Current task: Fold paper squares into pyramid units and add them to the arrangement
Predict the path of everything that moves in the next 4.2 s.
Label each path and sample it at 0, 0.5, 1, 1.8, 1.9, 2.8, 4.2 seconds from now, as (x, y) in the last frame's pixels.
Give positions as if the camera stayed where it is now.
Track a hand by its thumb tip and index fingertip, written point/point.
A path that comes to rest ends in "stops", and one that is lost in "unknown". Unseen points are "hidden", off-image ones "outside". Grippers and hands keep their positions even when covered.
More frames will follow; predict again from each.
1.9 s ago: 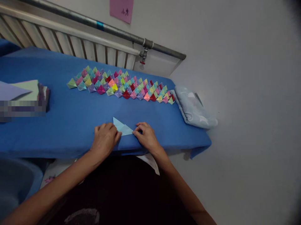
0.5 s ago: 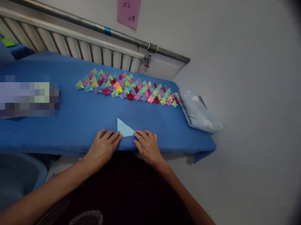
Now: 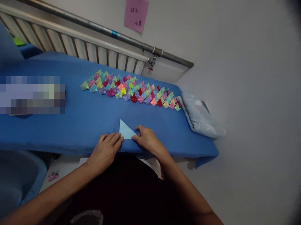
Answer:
light blue folded origami paper: (126, 132) (124, 131) (124, 126) (126, 142) (126, 142) (127, 148) (135, 143)
left hand: (112, 144)/(123, 138) (120, 133)/(119, 130) (121, 132)/(117, 133) (119, 142)/(115, 146) (119, 143)/(116, 146) (119, 147)/(117, 150) (128, 133)/(126, 139)
right hand: (134, 136)/(134, 132) (133, 135)/(136, 137) (133, 134)/(136, 135) (129, 133)/(129, 130) (130, 133)/(129, 129) (130, 140)/(126, 129) (133, 137)/(132, 135)

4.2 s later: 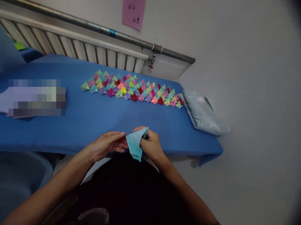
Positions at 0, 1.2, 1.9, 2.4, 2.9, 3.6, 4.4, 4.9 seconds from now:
light blue folded origami paper: (135, 142) (132, 149) (130, 150) (128, 146) (130, 143) (129, 137) (128, 134) (132, 115)
left hand: (128, 133)/(127, 139) (130, 131)/(127, 142) (132, 136)/(125, 141) (128, 134)/(122, 138) (131, 131)/(126, 136) (129, 129)/(122, 133) (130, 129)/(120, 134) (133, 108)/(127, 114)
right hand: (134, 136)/(132, 134) (130, 142)/(126, 142) (129, 142)/(126, 141) (138, 142)/(136, 134) (130, 138)/(132, 130) (132, 137)/(131, 135) (131, 137)/(134, 141) (136, 119)/(136, 117)

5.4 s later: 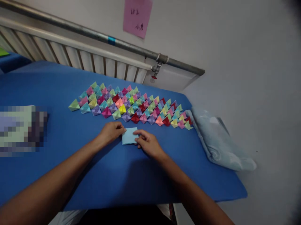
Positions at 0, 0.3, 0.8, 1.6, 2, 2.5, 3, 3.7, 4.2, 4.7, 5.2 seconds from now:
left hand: (127, 129)/(123, 131) (125, 136)/(128, 137) (128, 144)/(129, 141) (124, 145)/(127, 140) (124, 146)/(127, 141) (124, 145)/(127, 140) (127, 145)/(126, 142) (125, 140)/(123, 142) (123, 137)/(118, 142) (121, 138)/(117, 142) (121, 138)/(118, 139)
right hand: (135, 138)/(133, 132) (134, 139)/(132, 140) (141, 136)/(134, 134) (136, 144)/(131, 138) (134, 145)/(131, 138) (133, 145)/(131, 138) (132, 140)/(131, 138) (135, 139)/(132, 138) (134, 136)/(135, 138) stops

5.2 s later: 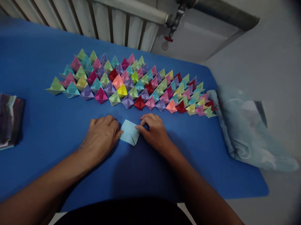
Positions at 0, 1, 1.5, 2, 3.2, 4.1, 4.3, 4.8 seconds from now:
left hand: (121, 129)/(118, 130) (124, 139)/(124, 136) (124, 135)/(124, 134) (124, 133)/(121, 133) (124, 130)/(125, 126) (120, 128)/(126, 121) (123, 124)/(130, 117) (125, 128)/(128, 122)
right hand: (138, 125)/(141, 128) (140, 125)/(137, 126) (132, 134)/(129, 132) (128, 130)/(129, 131) (130, 130)/(126, 128) (130, 129)/(126, 126) (130, 129)/(127, 127) (144, 121)/(142, 118)

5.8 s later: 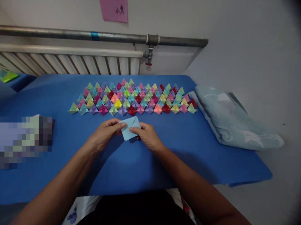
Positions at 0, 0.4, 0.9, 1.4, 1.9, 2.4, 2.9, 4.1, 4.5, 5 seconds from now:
light blue folded origami paper: (130, 128) (129, 129) (128, 126) (128, 134) (129, 132) (130, 132) (130, 132) (128, 130) (128, 131) (130, 132)
left hand: (129, 125)/(125, 128) (130, 128)/(124, 129) (124, 125)/(124, 126) (123, 136)/(126, 137) (124, 135)/(125, 135) (125, 130)/(122, 133) (125, 130)/(121, 133) (122, 140)/(130, 135) (120, 141)/(131, 136) (122, 138)/(129, 136)
right hand: (130, 128)/(132, 130) (130, 129)/(132, 131) (129, 127)/(128, 130) (131, 138)/(128, 135) (136, 135)/(135, 136) (136, 132)/(138, 136) (137, 132)/(138, 135) (125, 142)/(126, 130) (130, 146)/(130, 133) (144, 140)/(142, 135)

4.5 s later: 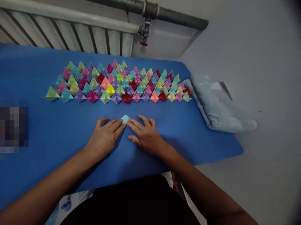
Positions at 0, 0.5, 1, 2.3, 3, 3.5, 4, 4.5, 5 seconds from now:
light blue folded origami paper: (125, 121) (127, 121) (129, 121) (130, 116) (130, 115) (130, 114) (129, 114) (124, 114) (121, 115)
left hand: (117, 131)/(128, 126) (119, 128)/(126, 126) (124, 124)/(126, 121) (125, 119)/(126, 118) (125, 117)/(125, 118) (124, 117)/(125, 117) (124, 115)/(123, 116) (122, 113)/(126, 108) (122, 114)/(126, 110)
right hand: (127, 137)/(126, 123) (143, 129)/(139, 124) (144, 125)/(141, 122) (128, 116)/(131, 106) (127, 118)/(131, 107) (129, 116)/(130, 107) (128, 118)/(125, 107) (131, 113)/(130, 105) (129, 113)/(128, 112)

